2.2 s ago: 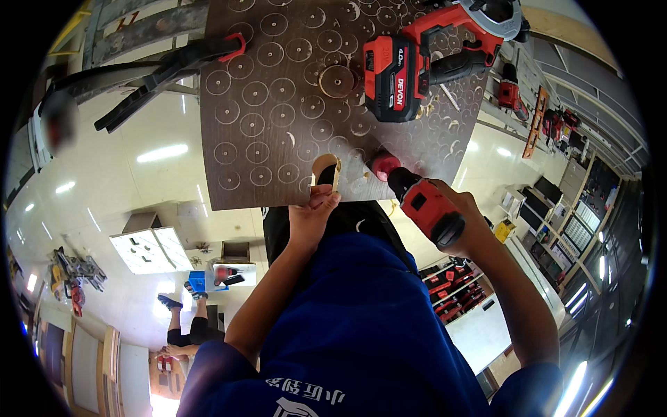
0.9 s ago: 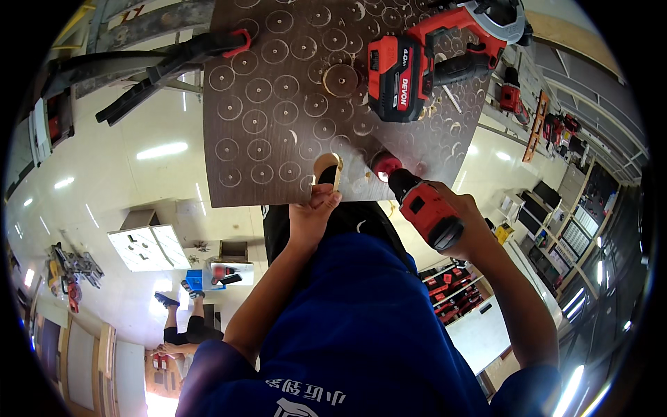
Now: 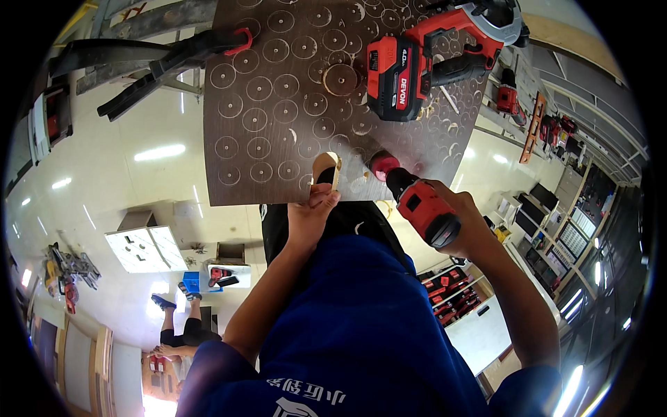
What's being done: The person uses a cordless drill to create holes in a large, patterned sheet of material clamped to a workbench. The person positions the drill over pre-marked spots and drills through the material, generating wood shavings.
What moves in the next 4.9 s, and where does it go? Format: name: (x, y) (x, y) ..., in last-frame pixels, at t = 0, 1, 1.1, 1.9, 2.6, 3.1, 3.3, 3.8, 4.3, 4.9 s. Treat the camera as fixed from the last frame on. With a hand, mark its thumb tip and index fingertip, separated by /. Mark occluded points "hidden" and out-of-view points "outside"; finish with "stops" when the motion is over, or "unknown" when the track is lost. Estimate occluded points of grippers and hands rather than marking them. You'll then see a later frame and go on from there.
left hand: (335, 195)/(326, 187) (336, 195)/(327, 188) (336, 195)/(327, 187) (337, 198)/(328, 187) (337, 196)/(327, 188) (339, 197)/(331, 189) (346, 196)/(339, 190) (339, 197)/(331, 189) stops

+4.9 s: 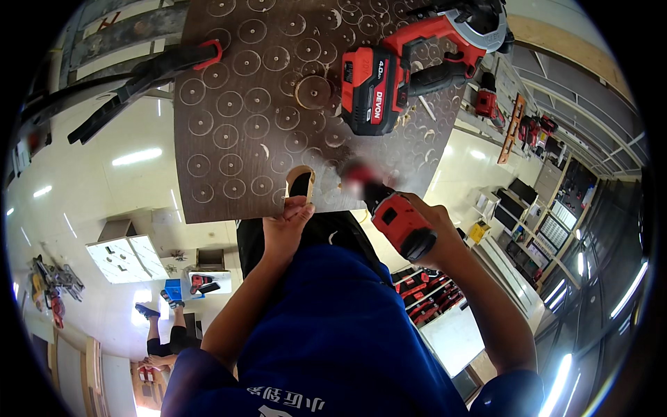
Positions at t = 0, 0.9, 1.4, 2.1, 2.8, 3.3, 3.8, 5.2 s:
red and black cordless drill with hole saw: (395, 218) (397, 220) (396, 218) (396, 218) (396, 219) (386, 212) (385, 209) (371, 290)
left hand: (310, 207)/(303, 199) (311, 209)/(304, 202) (309, 208)/(303, 201) (311, 208)/(304, 201) (310, 207)/(303, 200) (305, 206)/(298, 197) (384, 244)/(369, 213) (396, 285)/(362, 261)
right hand: (393, 243)/(393, 199) (394, 244)/(393, 199) (393, 242)/(393, 198) (394, 243)/(393, 199) (392, 245)/(392, 198) (394, 245)/(390, 197) (392, 242)/(385, 191) (411, 156)/(404, 146)

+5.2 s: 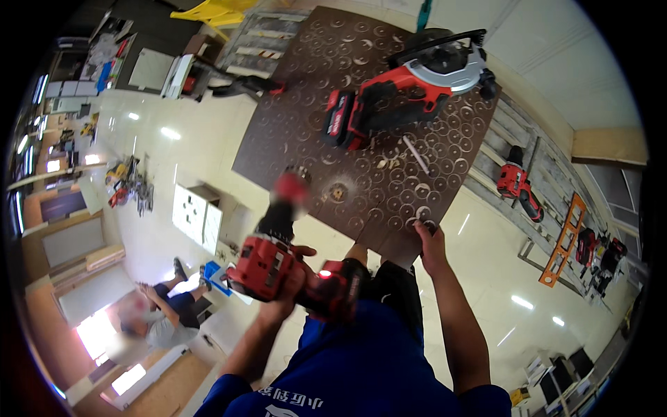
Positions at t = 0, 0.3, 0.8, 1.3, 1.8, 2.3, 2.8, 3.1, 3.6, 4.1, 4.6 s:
red and black cordless drill with hole saw: (279, 261) (257, 253) (310, 225) (297, 217) (268, 197) (264, 197) (264, 205) (298, 218) (310, 213) (308, 206) (306, 205)
left hand: (300, 273)/(291, 240) (268, 277)/(266, 251) (298, 249)/(308, 224) (291, 240)/(300, 219) (266, 222)/(273, 208) (261, 225)/(266, 210) (258, 232)/(267, 217) (293, 244)/(304, 214) (298, 236)/(307, 201) (290, 223)/(305, 197) (284, 223)/(304, 196)
right hand: (417, 224)/(417, 217) (417, 213)/(416, 207) (416, 219)/(417, 214) (410, 219)/(412, 213) (411, 219)/(413, 210) (410, 223)/(409, 212) (411, 223)/(408, 211) (402, 243)/(406, 228) (408, 244)/(411, 233) (409, 241)/(412, 232) (408, 239)/(412, 231)

